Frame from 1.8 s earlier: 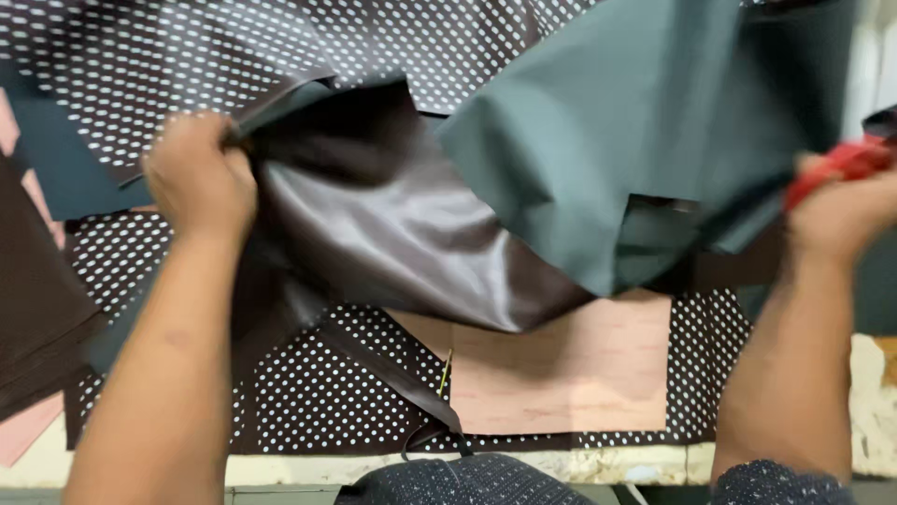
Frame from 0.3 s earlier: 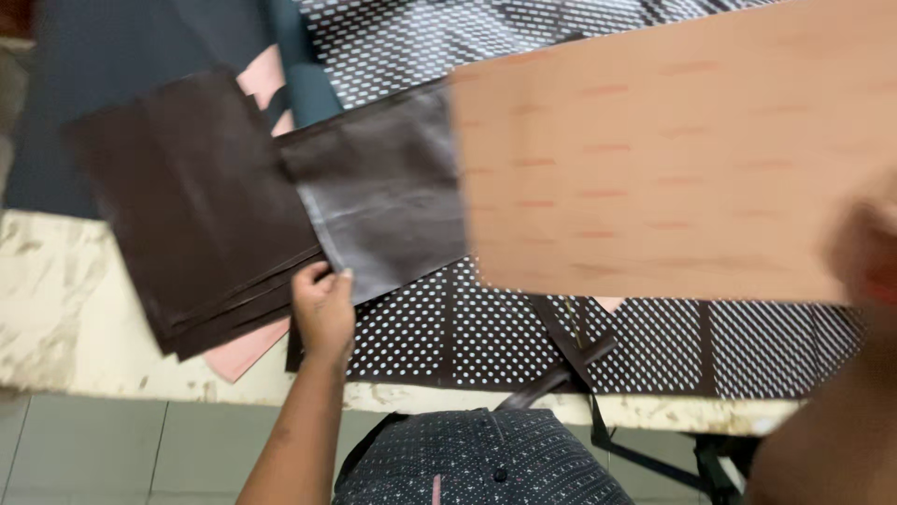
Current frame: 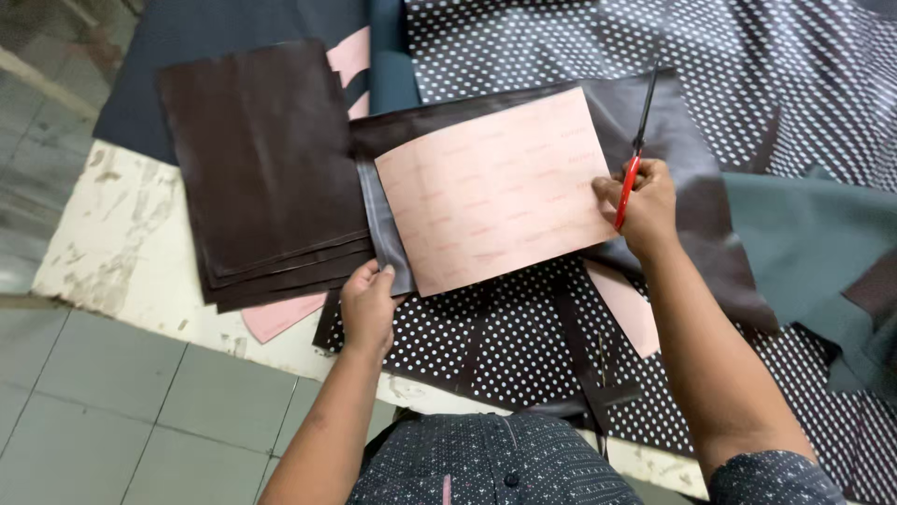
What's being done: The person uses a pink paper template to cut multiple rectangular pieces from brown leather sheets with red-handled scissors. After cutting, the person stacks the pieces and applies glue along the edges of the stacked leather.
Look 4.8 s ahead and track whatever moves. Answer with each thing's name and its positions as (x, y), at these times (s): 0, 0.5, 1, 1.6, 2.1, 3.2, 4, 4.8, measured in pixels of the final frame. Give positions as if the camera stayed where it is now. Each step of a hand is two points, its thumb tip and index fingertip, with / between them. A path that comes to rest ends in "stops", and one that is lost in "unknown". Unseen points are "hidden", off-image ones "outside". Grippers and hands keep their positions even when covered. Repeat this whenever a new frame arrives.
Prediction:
red-handled scissors: (635, 157) (612, 163) (588, 169) (649, 227) (720, 286) (787, 283) (566, 232) (593, 335)
pink rectangular paper template: (493, 191) (480, 189) (471, 200) (450, 208) (429, 200) (434, 204) (441, 208) (451, 218)
brown leather sheet: (547, 175) (540, 183) (539, 185) (540, 191) (545, 194) (548, 195) (546, 200) (556, 209)
left hand: (392, 261)/(393, 251) (378, 271)/(388, 265) (391, 277)/(395, 269) (376, 282)/(373, 276) (356, 277)/(352, 270) (366, 283)/(357, 274) (373, 250)/(364, 254) (380, 264)/(375, 255)
right hand: (595, 179)/(625, 163) (571, 184)/(604, 174) (560, 196)/(597, 179) (632, 247)/(665, 239) (690, 299)/(745, 292) (775, 299)/(818, 298) (552, 254)/(590, 242) (587, 338)/(566, 331)

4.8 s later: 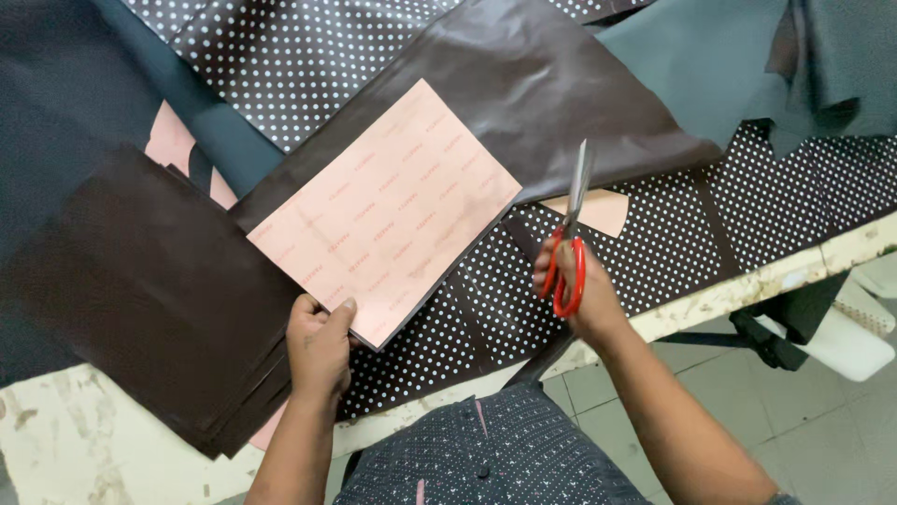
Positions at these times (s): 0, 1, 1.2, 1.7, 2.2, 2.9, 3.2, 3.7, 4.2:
red-handled scissors: (569, 236) (501, 242) (499, 244) (531, 239) (548, 229) (539, 224) (532, 220) (524, 224) (517, 223)
pink rectangular paper template: (384, 213) (380, 216) (380, 220) (380, 221) (376, 223) (379, 221) (377, 222) (375, 230) (351, 226)
brown leather sheet: (469, 147) (466, 147) (466, 146) (463, 146) (453, 155) (449, 149) (447, 150) (446, 156) (450, 161)
left hand: (351, 300)/(341, 295) (335, 304)/(327, 287) (337, 305)/(328, 291) (329, 309)/(320, 296) (320, 314)/(308, 310) (323, 311)/(308, 304) (319, 318)/(306, 310) (314, 329)/(303, 319) (293, 341)/(289, 330)
right hand: (566, 242)/(545, 246) (518, 239)/(483, 257) (519, 238)/(484, 253) (541, 235)/(512, 258) (554, 229)/(543, 255) (545, 230)/(539, 249) (535, 231)/(533, 241) (519, 225)/(524, 240) (514, 228)/(517, 240)

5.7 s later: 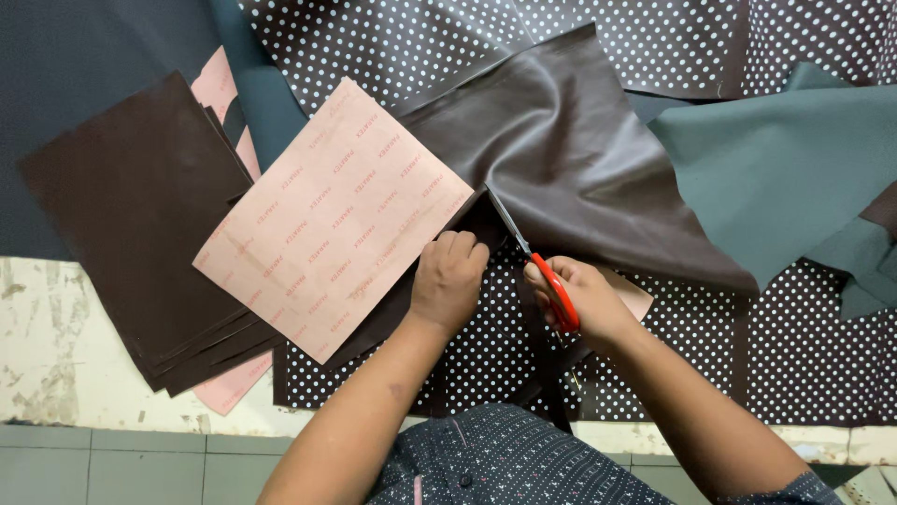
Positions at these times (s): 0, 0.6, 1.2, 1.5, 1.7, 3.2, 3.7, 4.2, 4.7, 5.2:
red-handled scissors: (535, 260) (522, 250) (566, 284) (666, 317) (670, 293) (734, 151) (522, 212) (472, 223) (530, 196) (542, 327)
pink rectangular paper template: (334, 220) (334, 220) (339, 221) (354, 233) (428, 261) (584, 87) (414, 278) (374, 299) (367, 303) (349, 318)
brown leather sheet: (476, 203) (478, 223) (486, 236) (486, 236) (489, 270) (375, 288) (416, 277) (370, 292) (341, 328) (341, 328)
left hand: (482, 263)/(482, 266) (498, 310)/(496, 295) (331, 225)/(248, 187) (256, 229)/(257, 224) (341, 274)/(344, 264) (248, 304)/(238, 291) (244, 341)/(227, 322) (421, 368)/(379, 329) (398, 352)/(373, 328) (481, 354)/(438, 285)
right hand: (529, 265)/(541, 289) (519, 255)/(515, 270) (567, 309)/(570, 301) (617, 334)/(638, 299) (615, 328)/(633, 263) (684, 143)/(696, 156) (500, 236)/(527, 216) (459, 255)/(494, 223) (522, 225)/(557, 197) (543, 339)/(530, 335)

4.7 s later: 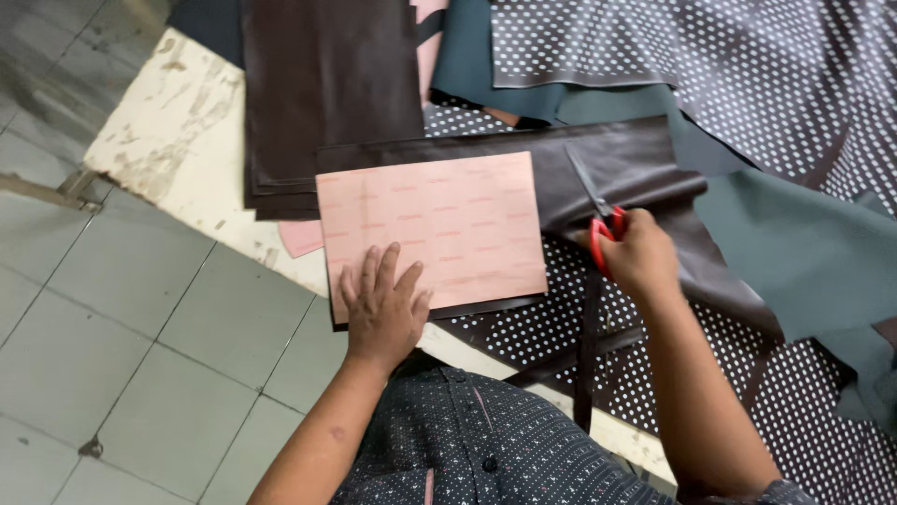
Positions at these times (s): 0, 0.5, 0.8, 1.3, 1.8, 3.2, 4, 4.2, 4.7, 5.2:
red-handled scissors: (601, 213) (565, 328) (547, 290) (559, 281) (527, 299) (524, 241) (523, 211) (531, 208) (534, 204) (659, 200)
pink rectangular paper template: (432, 236) (463, 230) (470, 229) (457, 230) (469, 227) (458, 213) (450, 207) (446, 207) (436, 214) (564, 256)
brown leather sheet: (432, 230) (432, 230) (432, 230) (432, 230) (430, 226) (425, 222) (421, 220) (419, 221) (413, 223) (547, 240)
left hand: (431, 296)/(417, 266) (503, 329)/(495, 252) (493, 324)/(496, 264) (468, 294)/(480, 253) (458, 299)/(472, 253) (466, 304)/(479, 253) (449, 314)/(472, 261) (462, 312)/(472, 265) (469, 313)/(472, 266) (428, 220)/(414, 178)
right hand: (585, 233)/(621, 225) (564, 336)/(549, 334) (524, 300)/(535, 294) (550, 288)/(539, 290) (528, 298)/(517, 322) (520, 241)/(514, 268) (519, 210)/(513, 231) (527, 209)/(520, 230) (523, 209)/(527, 223) (656, 238)/(676, 216)

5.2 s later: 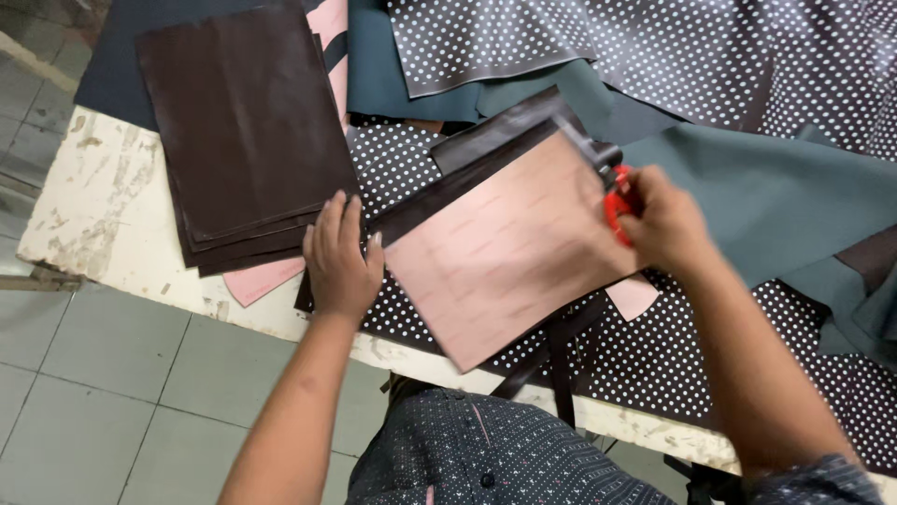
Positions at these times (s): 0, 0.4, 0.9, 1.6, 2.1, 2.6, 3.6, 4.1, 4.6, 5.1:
red-handled scissors: (608, 171) (674, 55) (608, 255) (478, 360) (411, 317) (411, 316) (409, 324) (406, 328) (415, 304) (417, 284)
pink rectangular paper template: (512, 250) (565, 169) (544, 196) (680, 225) stops
brown leather sheet: (498, 236) (540, 165) (519, 190) (526, 208) (525, 207) (523, 213) (501, 228) (488, 235) (487, 245) (485, 255)
left hand: (384, 236)/(361, 199) (467, 208)/(439, 171) (439, 243)/(438, 239) (421, 241)/(423, 226) (417, 258)/(423, 241) (410, 272)/(418, 245) (409, 264)/(421, 213) (408, 257)/(411, 202) (408, 258)/(411, 203) (407, 250)/(408, 193)
right hand: (614, 209)/(628, 184) (675, 98)/(702, 71) (573, 266)/(614, 265) (475, 350)/(459, 355) (419, 321)/(388, 336) (412, 322)/(391, 336) (402, 327)/(394, 348) (399, 331)/(396, 355) (407, 309)/(403, 334) (411, 290)/(407, 308)

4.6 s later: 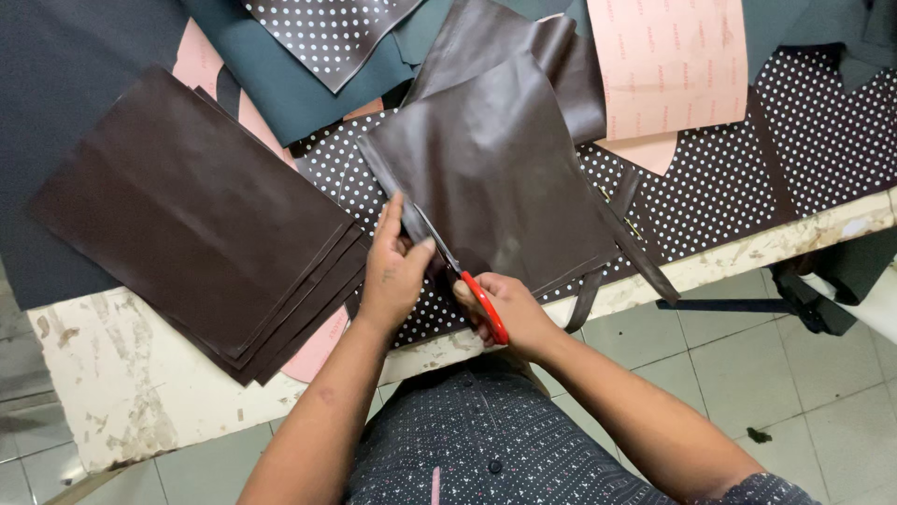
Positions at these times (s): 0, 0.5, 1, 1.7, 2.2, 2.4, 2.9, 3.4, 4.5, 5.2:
red-handled scissors: (464, 276) (454, 258) (442, 239) (429, 217) (688, 133) (701, 129) (696, 131) (696, 131) hidden hidden
brown leather sheet: (488, 182) (492, 192) (491, 196) (488, 201) (482, 205) (482, 206) (414, 176) (410, 211) (434, 176) (263, 247)
thin brown leather strip: hidden hidden hidden (389, 223) (213, 166) stops
thin marking pen: (634, 229) (634, 229) (634, 229) (634, 229) (634, 229) (634, 229) (626, 218) (635, 188) hidden hidden
left hand: (428, 241)/(396, 189) (423, 234)/(388, 182) (427, 244)/(380, 187) (408, 249)/(362, 181) (353, 190)/(316, 166) (395, 186)/(358, 178) (337, 199)/(344, 209) (383, 271)/(369, 267) (242, 335)/(249, 310) outside
right hand: (457, 285)/(467, 308) (450, 266)/(455, 284) (440, 248)/(451, 267) (427, 232)/(442, 244) (666, 158)/(699, 141) (686, 152)/(717, 133) (608, 238)/(607, 215) (615, 201)/(620, 183) (470, 168)/(491, 134) (93, 307)/(77, 303)

